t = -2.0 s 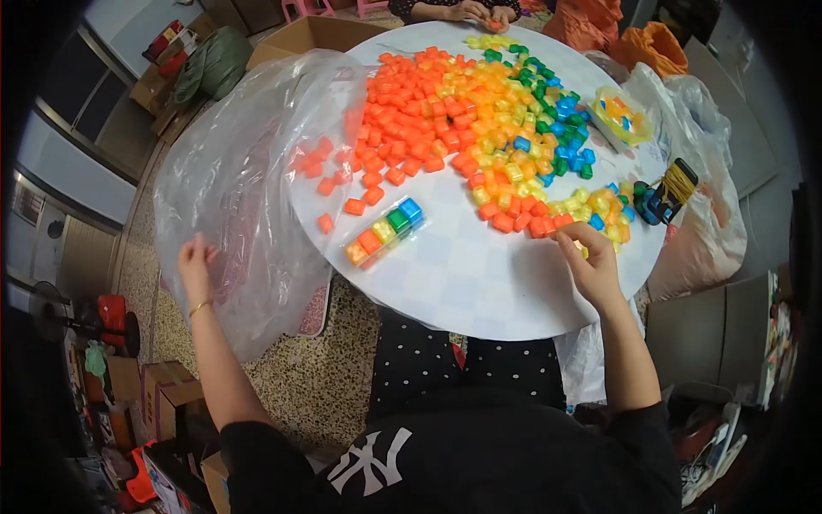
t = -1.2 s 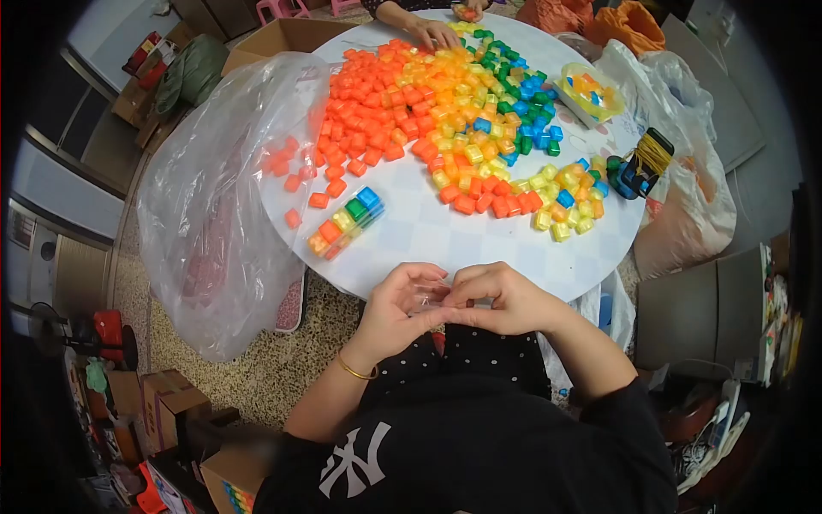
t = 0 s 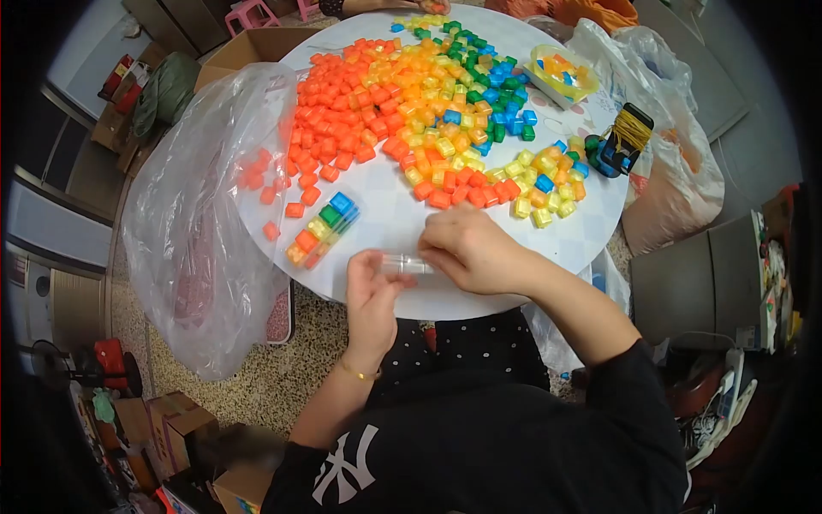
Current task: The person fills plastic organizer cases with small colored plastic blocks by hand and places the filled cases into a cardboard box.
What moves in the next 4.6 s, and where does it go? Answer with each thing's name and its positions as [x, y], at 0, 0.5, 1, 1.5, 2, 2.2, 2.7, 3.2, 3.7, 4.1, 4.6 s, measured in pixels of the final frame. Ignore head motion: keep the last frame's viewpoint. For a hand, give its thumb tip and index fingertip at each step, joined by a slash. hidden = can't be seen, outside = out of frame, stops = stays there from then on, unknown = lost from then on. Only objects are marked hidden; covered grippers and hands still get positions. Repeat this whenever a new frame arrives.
clear plastic block case: [406, 267] [403, 276] [457, 274] [455, 276] hidden hidden hidden [438, 285] [443, 234] [452, 251] [452, 250]
left hand: [406, 289]/[387, 249] [405, 290]/[384, 246] [430, 277]/[425, 252] [460, 213]/[461, 197] [433, 215]/[429, 207] [418, 243]/[408, 239] [446, 265]/[435, 265] [435, 292]/[427, 272] [435, 266]/[430, 244] [445, 279]/[435, 250] [447, 281]/[438, 262]
right hand: [428, 276]/[430, 268] [429, 293]/[425, 291] [540, 192]/[540, 181] [535, 204]/[542, 188] [469, 257]/[467, 232] [460, 250]/[458, 228] [459, 235]/[456, 214] [455, 272]/[448, 262] [482, 186]/[481, 170] [498, 146]/[501, 140] [492, 137]/[493, 131]

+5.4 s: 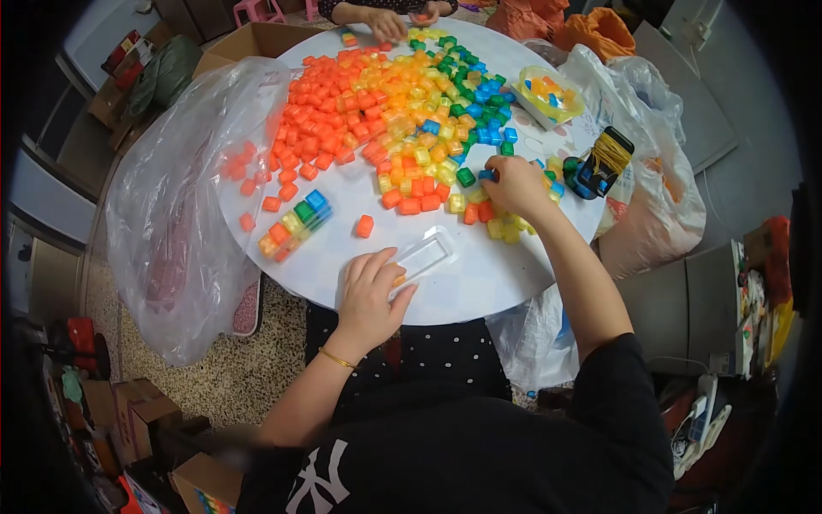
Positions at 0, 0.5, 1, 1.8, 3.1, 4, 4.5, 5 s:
clear plastic block case: [417, 257] [406, 263] [414, 266] [414, 263] [329, 273] stops
clear plastic block case: [398, 132] [398, 132] [398, 132] [398, 132] [427, 278] [424, 276] [439, 274] [433, 262]
orange plastic block: [398, 278] [395, 270] hidden hidden [318, 282] stops
green plastic block: hidden [441, 217] [421, 260] hidden [341, 260] stops
blue plastic block: [487, 175] [451, 211] [435, 251] [433, 247] [351, 248] stops
yellow plastic block: hidden hidden hidden [406, 271] [329, 271] stops
left hand: [410, 288]/[400, 274] [409, 286]/[395, 247] [411, 289]/[404, 264] [409, 291]/[402, 249] [417, 215]/[416, 202] [414, 279]/[405, 274] [429, 294]/[425, 263] [430, 292]/[432, 266]
right hand: [486, 178]/[492, 167] [438, 231]/[452, 199] [448, 243]/[462, 217] [416, 283]/[411, 264] [460, 285]/[458, 280] [439, 284]/[438, 277] [449, 177]/[453, 169] [439, 287]/[441, 277]

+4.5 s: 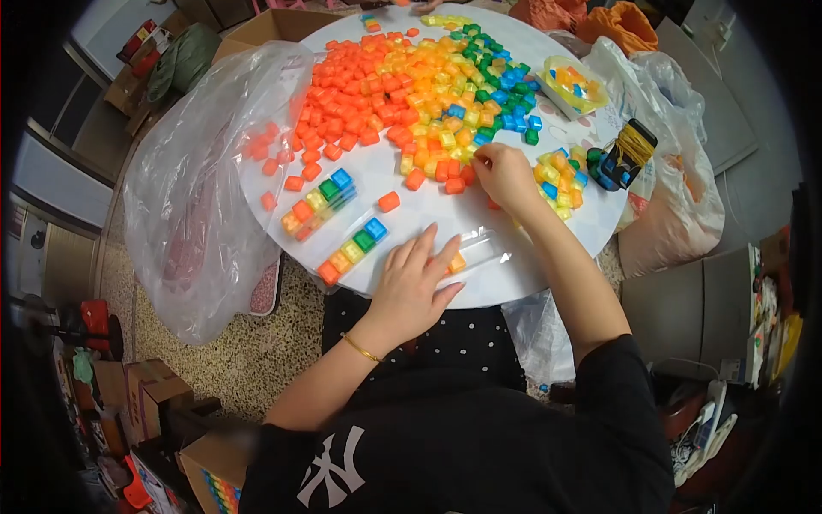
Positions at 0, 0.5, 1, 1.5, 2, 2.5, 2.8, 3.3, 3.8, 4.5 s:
clear plastic block case: [462, 257] [456, 245] [457, 249] [456, 258] [457, 260] [349, 249] stops
orange plastic block: [456, 263] hidden hidden hidden hidden hidden [336, 263] stops
yellow plastic block: hidden [451, 250] [447, 253] [449, 261] [400, 256] [347, 250] stops
green plastic block: hidden hidden [486, 137] [481, 203] [464, 259] [361, 239] stops
blue plastic block: hidden hidden hidden [488, 216] [432, 221] [373, 228] stops
left hand: [451, 277]/[449, 246] [451, 276]/[455, 250] [453, 277]/[455, 251] [446, 280]/[450, 246] [456, 281]/[459, 239] [364, 266]/[337, 229] [218, 226]/[200, 214] [202, 259]/[194, 257] [193, 248]/[172, 243] [169, 260]/[163, 252]
right hand: [474, 161]/[478, 154] [461, 271]/[464, 260] [487, 145]/[487, 126] [499, 229]/[475, 194] [478, 306]/[467, 250] [422, 231]/[403, 208] [455, 195]/[446, 178] [492, 219]/[487, 210] [498, 229]/[495, 222] [479, 215]/[479, 212]

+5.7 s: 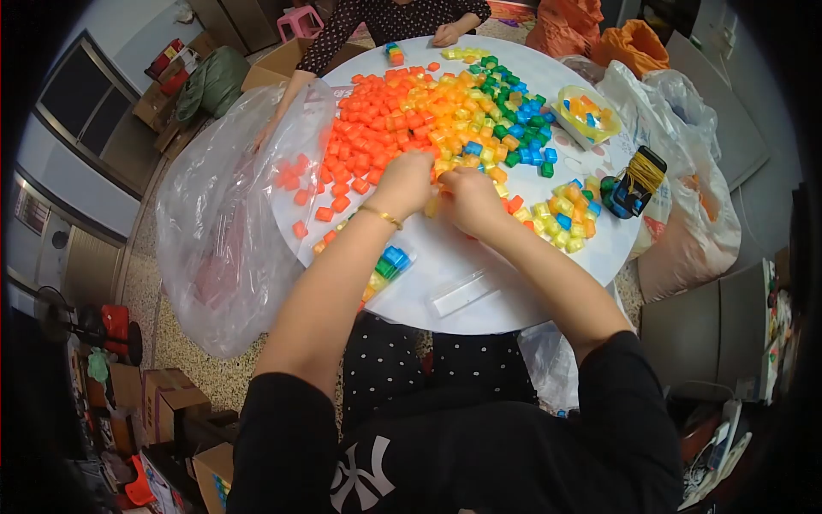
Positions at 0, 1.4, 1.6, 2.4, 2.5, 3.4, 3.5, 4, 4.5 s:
clear plastic block case: [462, 294] [473, 280] [450, 281] [462, 279] [467, 280] [479, 277] stops
green plastic block: hidden hidden hidden hidden hidden hidden hidden [553, 167] [497, 239]
left hand: [431, 179]/[431, 172] [469, 308]/[477, 278] [458, 306]/[468, 277] [460, 300]/[464, 276] [467, 300]/[470, 276] [477, 302]/[479, 277] [476, 302]/[478, 277] [476, 302]/[479, 277] [475, 297]/[477, 266]
right hand: [446, 194]/[443, 186] [495, 182]/[495, 178] [539, 198]/[544, 196] [779, 319]/[780, 325] [767, 268]/[770, 261] [547, 166]/[547, 149] [545, 167]/[545, 148] [566, 151]/[564, 147] [497, 250]/[504, 222]

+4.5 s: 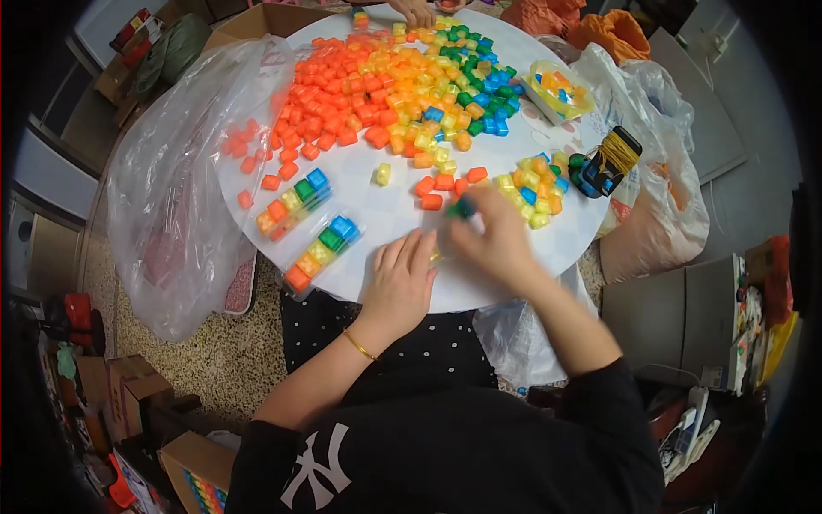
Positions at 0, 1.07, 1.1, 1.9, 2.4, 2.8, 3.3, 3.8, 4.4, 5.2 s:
clear plastic block case: [434, 254] [319, 248] stops
clear plastic block case: hidden hidden hidden [139, 224] [429, 269] [428, 266] [433, 268] [426, 266] [433, 248] [422, 260]
green plastic block: [456, 211] [326, 236] stops
blue plastic block: [467, 204] [338, 222] stops
left hand: [431, 272]/[433, 240] [305, 262]/[278, 222] [294, 259]/[267, 222] [135, 247]/[123, 239] [425, 295]/[418, 275] [424, 298]/[416, 270] [420, 297]/[407, 258] [422, 296]/[407, 256] [436, 275]/[420, 230] [428, 273]/[423, 244]
right hand: [455, 222]/[464, 193] [418, 202]/[410, 177] [421, 197]/[413, 173] [493, 218]/[494, 201] [444, 154]/[444, 146] [430, 185]/[431, 179] [442, 161]/[440, 152] [426, 184]/[429, 167] [434, 165]/[436, 148] [443, 201]/[448, 178]

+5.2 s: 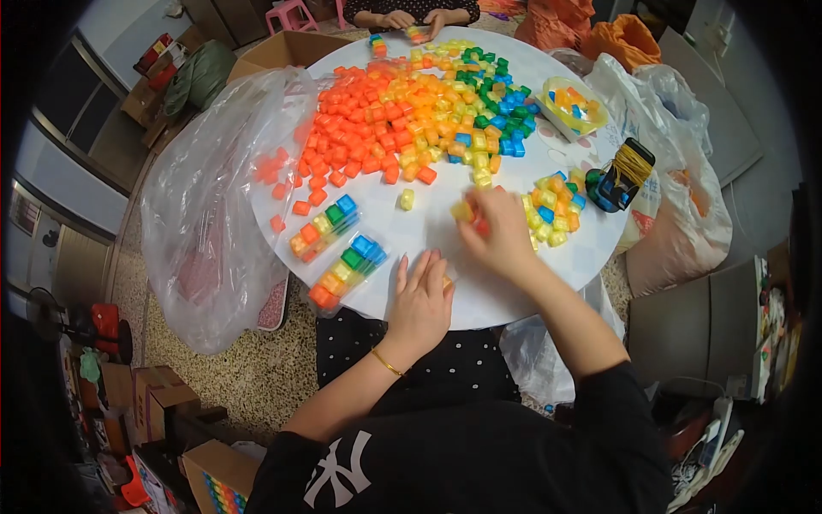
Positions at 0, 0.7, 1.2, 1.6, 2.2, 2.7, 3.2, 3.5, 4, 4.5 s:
clear plastic block case: [444, 279] [458, 266] [455, 267] [454, 269] [452, 270] [455, 263] [454, 270] [458, 272] [452, 274] [374, 256]
yellow plastic block: [462, 212] [457, 272] [449, 270] [446, 271] [448, 272] [448, 271] [448, 271] [457, 277] [452, 274] [370, 259]
green plastic block: hidden hidden hidden hidden [466, 256] [460, 260] [463, 266] [466, 267] [464, 264] [385, 246]
blue plastic block: hidden hidden hidden hidden [531, 185] [531, 185] [531, 185] [530, 173] [477, 255] [400, 233]
left hand: [450, 292]/[445, 264] [448, 291]/[455, 262] [450, 292]/[455, 268] [448, 292]/[451, 270] [448, 295]/[449, 270] [448, 295]/[458, 265] [449, 294]/[457, 264] [457, 292]/[456, 252] [452, 304]/[441, 256] [375, 271]/[356, 231]
right hand: [462, 223]/[466, 201] [493, 161]/[498, 139] [474, 139]/[476, 135] [501, 135]/[500, 130] [465, 252]/[476, 243] [461, 325]/[444, 307] [524, 228]/[523, 202] [525, 188]/[528, 175] [517, 257]/[515, 245] [502, 261]/[501, 255]

